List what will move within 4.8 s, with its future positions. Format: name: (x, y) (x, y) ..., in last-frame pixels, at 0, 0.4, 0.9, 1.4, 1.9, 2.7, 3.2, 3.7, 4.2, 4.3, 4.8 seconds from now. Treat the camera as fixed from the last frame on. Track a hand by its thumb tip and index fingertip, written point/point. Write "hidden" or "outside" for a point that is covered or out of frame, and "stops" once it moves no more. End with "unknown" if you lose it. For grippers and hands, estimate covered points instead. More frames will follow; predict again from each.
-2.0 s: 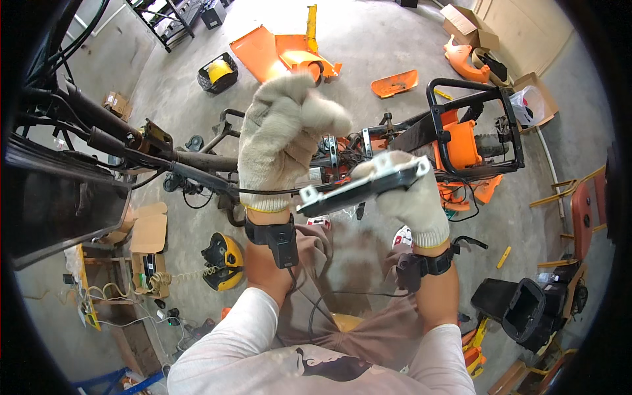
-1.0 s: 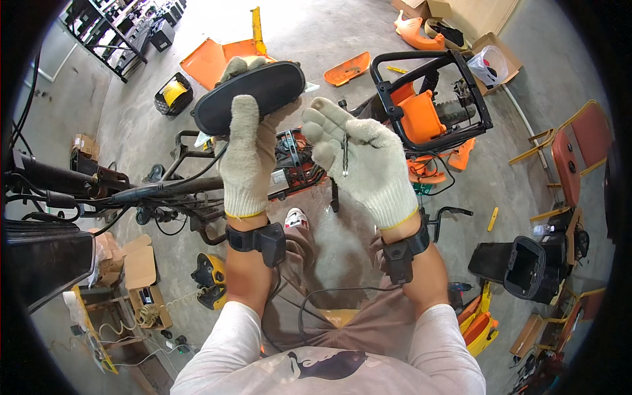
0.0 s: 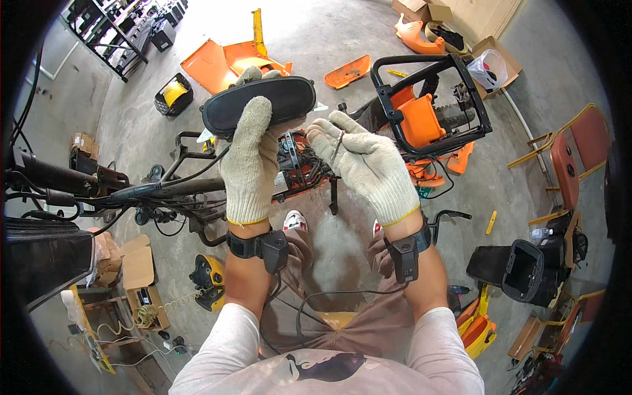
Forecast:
metal screwdriver bit: (337, 148) (343, 143) (351, 152) (358, 151) (350, 162) (350, 163) (355, 170) hidden hidden hidden hidden
right hand: (348, 138)/(341, 118) (350, 129)/(340, 118) (348, 123)/(336, 114) (362, 123)/(348, 107) (346, 138)/(335, 107) (346, 131)/(336, 109) (349, 125)/(333, 114) (348, 126)/(327, 120) (344, 126)/(320, 119) (345, 124)/(322, 118) (354, 115)/(336, 115)

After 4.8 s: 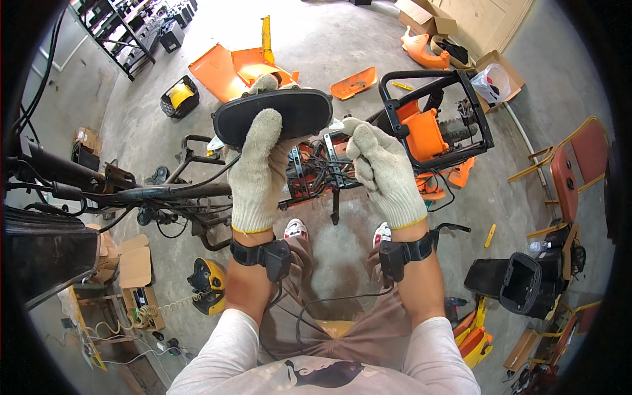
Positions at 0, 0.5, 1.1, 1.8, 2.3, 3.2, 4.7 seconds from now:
black oval instrument panel: (273, 117) (283, 119) (283, 111) (297, 105) (309, 113) (306, 103) (312, 115)
left hand: (273, 113)/(268, 88) (291, 125)/(284, 94) (272, 109)/(277, 74) (255, 115)/(280, 88) (253, 120)/(265, 108) (265, 125)/(254, 105) (270, 142)/(250, 118)
right hand: (363, 129)/(345, 127) (379, 122)/(375, 115) (371, 139)/(370, 120) (358, 140)/(358, 122) (371, 136)/(368, 117) (362, 138)/(382, 122) (357, 133)/(369, 126)

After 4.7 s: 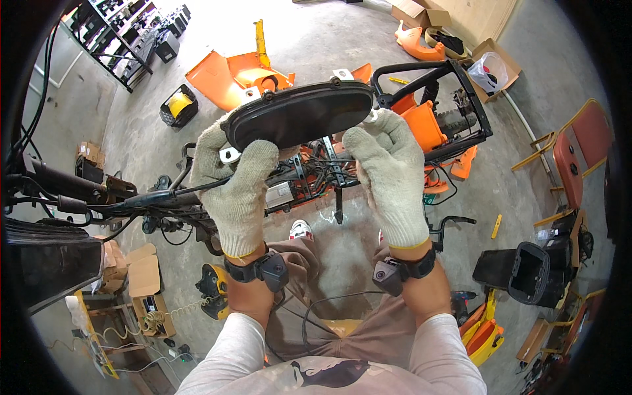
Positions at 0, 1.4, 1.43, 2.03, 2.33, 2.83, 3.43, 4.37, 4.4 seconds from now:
black oval instrument panel: (299, 116) (312, 112) (315, 112) (303, 115) (302, 114) (297, 111) (289, 110) (272, 114) (275, 114)
metal screwdriver bit: hidden hidden hidden hidden hidden (391, 149) (342, 154) (360, 117) (363, 117)
left hand: (258, 145)/(239, 123) (287, 155)/(266, 124) (287, 155)/(266, 126) (306, 128)/(320, 110) (302, 125)/(316, 107) (291, 119)/(318, 106) (275, 121)/(319, 108) (276, 118)/(302, 116) (277, 120)/(303, 118)
right hand: (346, 130)/(359, 122) (363, 133)/(358, 136) (364, 133)/(358, 136) (356, 128)/(352, 137) (353, 129)/(350, 136) (381, 132)/(368, 113) (362, 135)/(358, 106) (375, 123)/(372, 109) (373, 125)/(373, 109)

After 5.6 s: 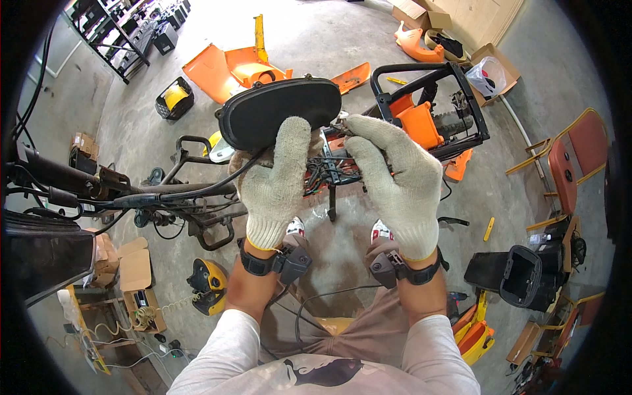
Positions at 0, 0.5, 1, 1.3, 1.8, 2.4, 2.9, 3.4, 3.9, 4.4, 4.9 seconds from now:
black oval instrument panel: (280, 113) (287, 115) (290, 116) (291, 116) (293, 119) (296, 121) (295, 122) (293, 119) (294, 120) (292, 119) (302, 116)
left hand: (303, 129)/(299, 118) (310, 136)/(302, 124) (311, 145)/(297, 120) (313, 137)/(315, 132) (319, 145)/(312, 125) (323, 181)/(303, 127) (323, 175)/(310, 129) (321, 148)/(306, 132) (313, 163)/(303, 130) (317, 148)/(306, 135) (331, 153)/(315, 131)
right hand: (355, 145)/(356, 121) (351, 150)/(355, 124) (355, 148)/(356, 125) (355, 151)/(359, 137) (349, 145)/(356, 130) (351, 148)/(359, 138) (350, 148)/(358, 140) (353, 138)/(358, 128) (355, 139)/(355, 134) (347, 159)/(350, 145) (354, 143)/(364, 135)

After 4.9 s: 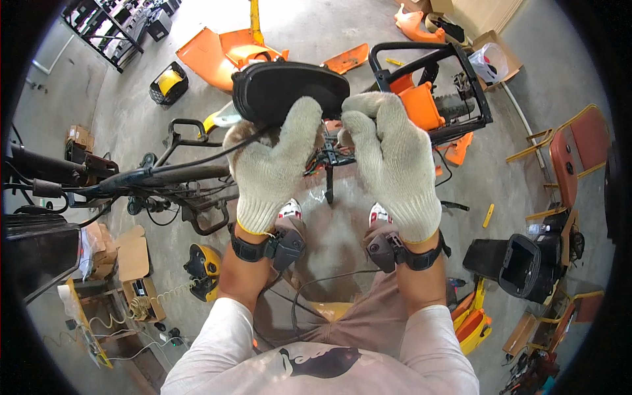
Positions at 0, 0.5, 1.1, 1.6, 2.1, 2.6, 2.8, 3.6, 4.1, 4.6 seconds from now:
black oval instrument panel: (291, 93) (281, 93) (284, 93) (272, 88) (286, 96) (303, 73) (324, 78) (230, 131) (222, 209) (203, 205)
left hand: (322, 131)/(306, 108) (302, 108)/(298, 113) (305, 107)/(300, 116) (283, 98)/(290, 105) (276, 93)/(285, 102) (306, 115)/(297, 87) (321, 130)/(323, 123) (206, 155)/(243, 113) (204, 222)/(245, 171) (198, 212)/(217, 165)
right hand: (347, 119)/(357, 111) (339, 114)/(348, 113) (335, 118)/(345, 118) (356, 106)/(357, 110) (347, 105)/(334, 103) (324, 111)/(323, 99) (333, 122)/(329, 109) (439, 315)/(435, 302) (397, 291)/(392, 293) (413, 276)/(411, 279)

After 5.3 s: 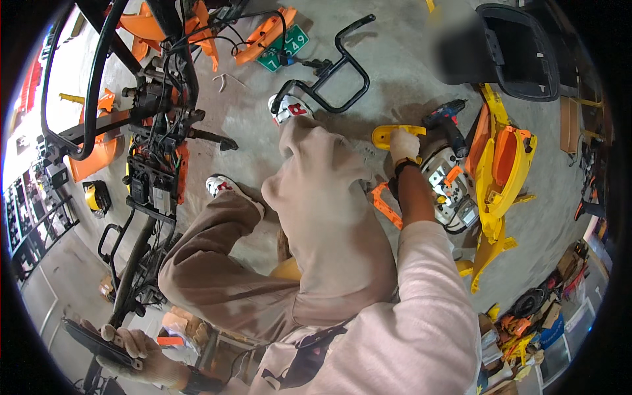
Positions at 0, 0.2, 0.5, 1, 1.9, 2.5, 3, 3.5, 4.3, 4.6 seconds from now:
black oval instrument panel: (101, 344) (100, 340) (103, 345) (79, 302) (42, 267) (47, 261) (47, 265) (54, 262) (53, 276) (55, 259)
left hand: (104, 354)/(87, 317) (103, 351)/(87, 315) (109, 352)/(97, 317) (86, 321)/(78, 277) (65, 283)/(44, 258) (74, 274)/(59, 248) (72, 261)/(53, 253) (94, 254)/(83, 237) (79, 268)/(54, 259) (103, 240)/(74, 237)
right hand: (394, 131)/(398, 136) (395, 130)/(401, 132) (399, 129)/(406, 124) (97, 278)/(83, 267) (57, 284)/(49, 271) (52, 278)/(45, 265) (57, 275)/(44, 272) (63, 287)/(50, 290) (68, 293)/(54, 293) (72, 288)/(53, 282)

